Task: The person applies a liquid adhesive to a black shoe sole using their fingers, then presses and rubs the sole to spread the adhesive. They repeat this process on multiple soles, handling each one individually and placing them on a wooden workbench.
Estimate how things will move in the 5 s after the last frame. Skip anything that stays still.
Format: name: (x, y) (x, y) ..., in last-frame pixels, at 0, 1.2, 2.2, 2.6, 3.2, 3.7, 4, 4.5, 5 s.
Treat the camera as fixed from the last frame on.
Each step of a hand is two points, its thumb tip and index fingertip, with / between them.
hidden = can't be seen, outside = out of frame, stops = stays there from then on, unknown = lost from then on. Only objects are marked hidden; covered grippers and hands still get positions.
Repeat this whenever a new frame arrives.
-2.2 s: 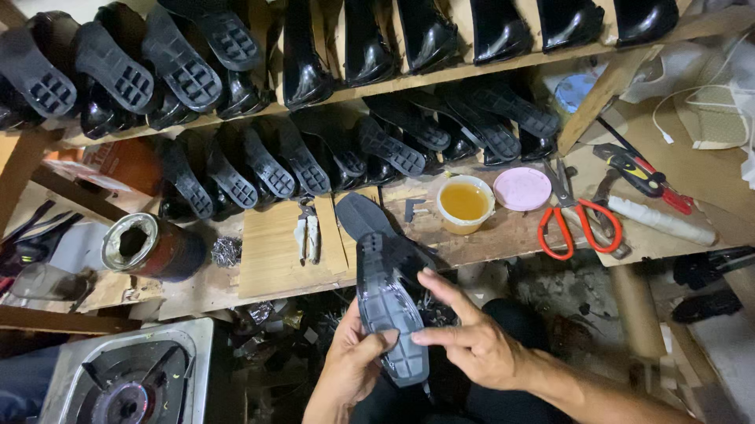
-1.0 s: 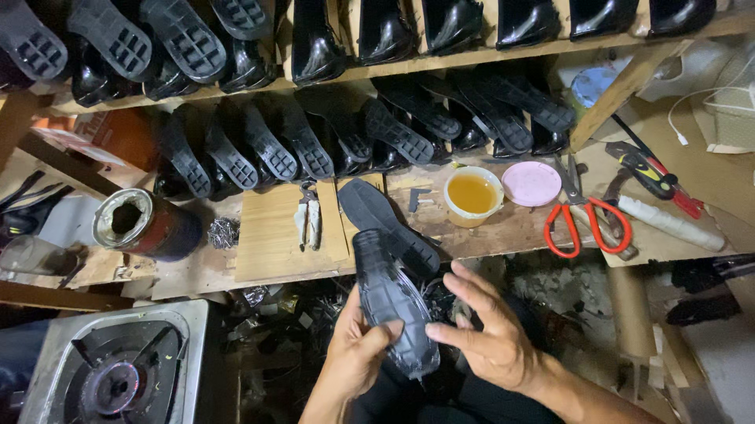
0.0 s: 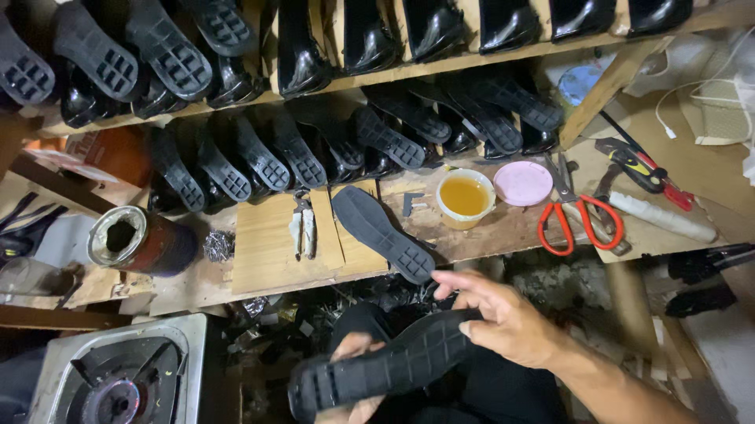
black rubber shoe sole: (383, 365) (402, 342) (392, 318) (371, 303) (375, 210) outside outside (266, 7) (266, 7)
left hand: (342, 348)/(355, 339) (322, 329)/(402, 289) (320, 290)/(387, 246) (309, 283)/(352, 239) (319, 240)/(314, 221) (339, 234)/(332, 224) (340, 236)/(333, 225) (339, 237)/(331, 226) (336, 239)/(323, 220)
right hand: (466, 333)/(433, 276) (438, 329)/(413, 303) (406, 394)/(397, 359) (396, 371)/(392, 325) (441, 267)/(425, 213) (329, 4)/outside (306, 46)/outside (382, 225)/(356, 202) (401, 274)/(397, 245)

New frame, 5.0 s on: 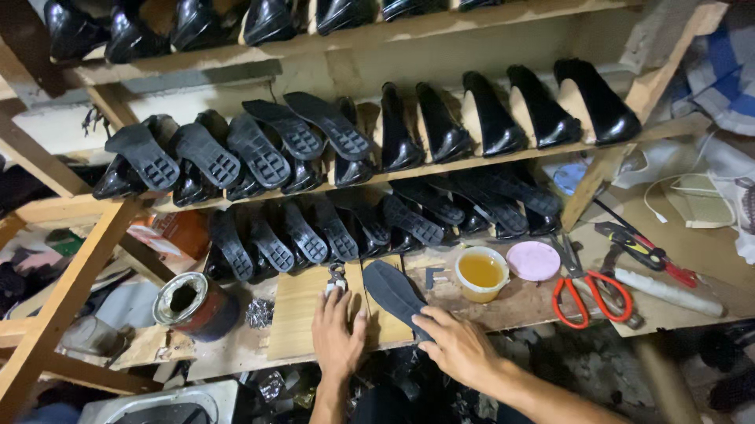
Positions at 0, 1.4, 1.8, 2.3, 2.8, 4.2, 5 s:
black rubber shoe sole: (403, 302) (411, 406) (444, 416) (436, 402) (459, 416) (433, 399) outside
left hand: (360, 311)/(348, 292) (403, 397)/(403, 373) (431, 409)/(440, 384) (409, 381)/(414, 359) outside/(461, 409) outside/(427, 396) outside/(439, 407)
right hand: (424, 347)/(419, 318) (470, 300)/(478, 303) (477, 384)/(445, 355) outside (492, 419)/(472, 396) (495, 421)/(487, 358) (456, 283)/(465, 249)

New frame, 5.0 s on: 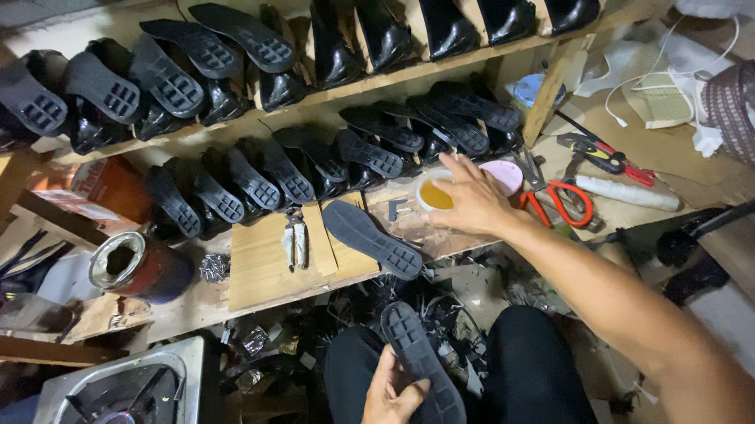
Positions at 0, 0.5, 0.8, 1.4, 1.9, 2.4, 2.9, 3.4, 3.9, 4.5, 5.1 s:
black rubber shoe sole: (422, 367) (413, 364) (429, 366) (419, 357) (418, 357) (399, 333) (382, 324) (393, 336) (412, 355) stops
left hand: (425, 385)/(415, 336) (405, 381)/(404, 327) (418, 392)/(425, 328) (412, 354)/(409, 323) (422, 399)/(417, 328) (413, 375)/(393, 308) (399, 342)/(371, 304) (412, 364)/(388, 308) (416, 417)/(414, 339) (412, 406)/(400, 333) (415, 394)/(401, 313)
right hand: (423, 217)/(430, 181) (448, 296)/(438, 288) (460, 337)/(432, 330) (465, 376)/(450, 359) (460, 352)/(436, 344) (458, 353)/(436, 349) (466, 358)/(437, 359) (470, 349)/(443, 358) (469, 301)/(444, 296) (437, 233)/(441, 201) (448, 378)/(430, 355)

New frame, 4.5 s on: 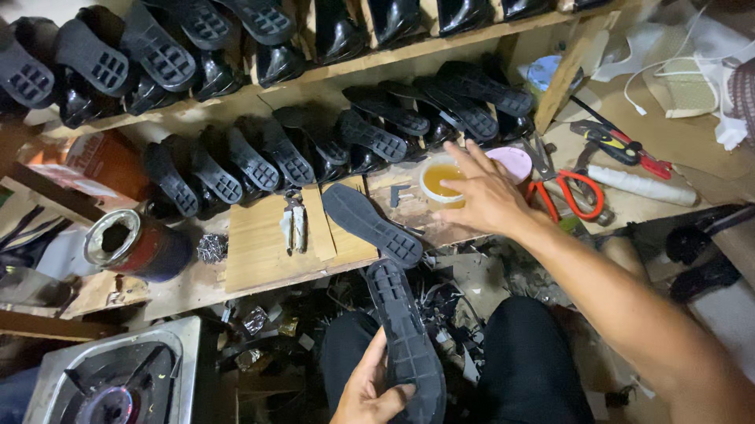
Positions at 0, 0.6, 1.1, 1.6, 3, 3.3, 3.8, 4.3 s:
black rubber shoe sole: (406, 342) (410, 339) (412, 345) (413, 343) (447, 366) (443, 361) (321, 35) outside
left hand: (406, 392)/(398, 321) (410, 382)/(400, 301) (407, 385)/(403, 317) (377, 344)/(408, 309) (404, 419)/(429, 365) (412, 395)/(430, 355) (385, 319)/(377, 296) (385, 321)/(381, 304)
right hand: (440, 221)/(445, 189) (444, 368)/(426, 345) (445, 203)/(456, 188) (439, 323)/(410, 305) (483, 347)/(421, 337) (486, 346)/(423, 338) (392, 87)/outside (331, 24)/outside

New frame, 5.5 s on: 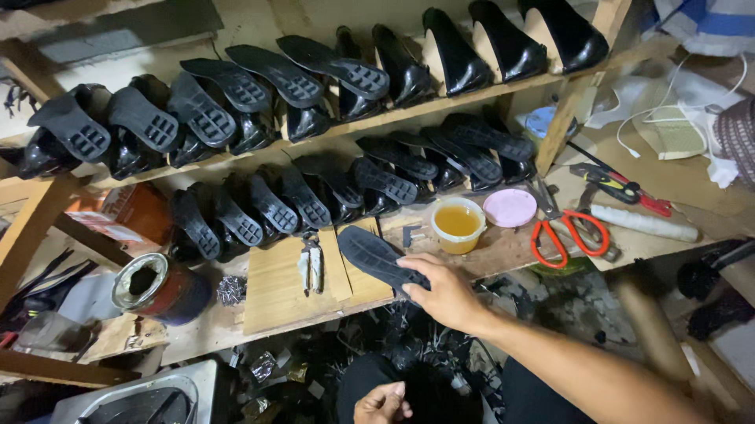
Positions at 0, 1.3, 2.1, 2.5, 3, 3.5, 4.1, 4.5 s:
black rubber shoe sole: (383, 260) (388, 393) (417, 400) (423, 382) (433, 385) (422, 381) (393, 359) (418, 415)
left hand: (409, 369)/(414, 372) (381, 386)/(385, 362) (413, 398)/(416, 366) (416, 377)/(418, 354) outside/(441, 377) (421, 420)/(423, 372) (401, 372)/(396, 349) outside/(402, 392)
right hand: (408, 288)/(402, 263) (458, 267)/(466, 262) (468, 389)/(436, 380) (464, 415)/(446, 378) (476, 386)/(445, 360) (468, 410)/(450, 408) outside (483, 367)/(467, 309)

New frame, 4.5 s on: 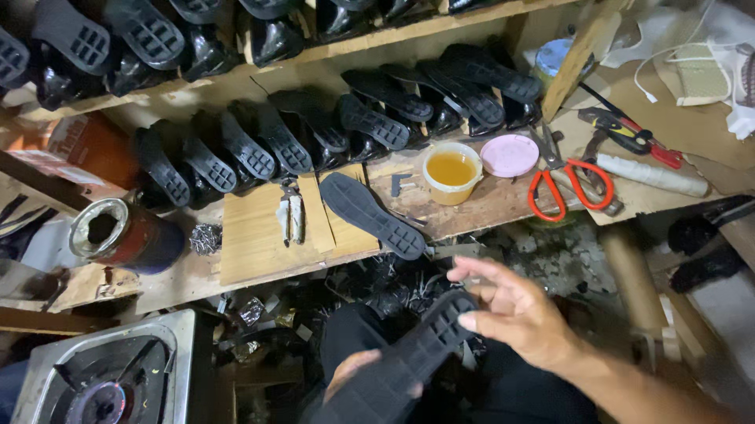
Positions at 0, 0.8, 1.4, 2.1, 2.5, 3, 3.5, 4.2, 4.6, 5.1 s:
black rubber shoe sole: (401, 365) (404, 359) (413, 354) (417, 357) (422, 359) (402, 350) (394, 353) (400, 347) (379, 335) (370, 324)
left hand: (372, 374)/(387, 341) (405, 373)/(385, 314) (400, 372)/(397, 299) (411, 374)/(402, 305) (421, 371)/(398, 313) (409, 381)/(401, 326) (401, 383)/(388, 327) (407, 369)/(406, 314) (393, 361)/(378, 304) (389, 346)/(362, 301)
right hand: (468, 320)/(455, 264) (438, 201)/(446, 167) (441, 328)/(412, 315) (451, 335)/(423, 338) (422, 352)/(402, 323) (429, 197)/(436, 157) (444, 208)/(457, 222) (466, 361)/(449, 373) (457, 371)/(433, 379) (452, 363)/(427, 353)

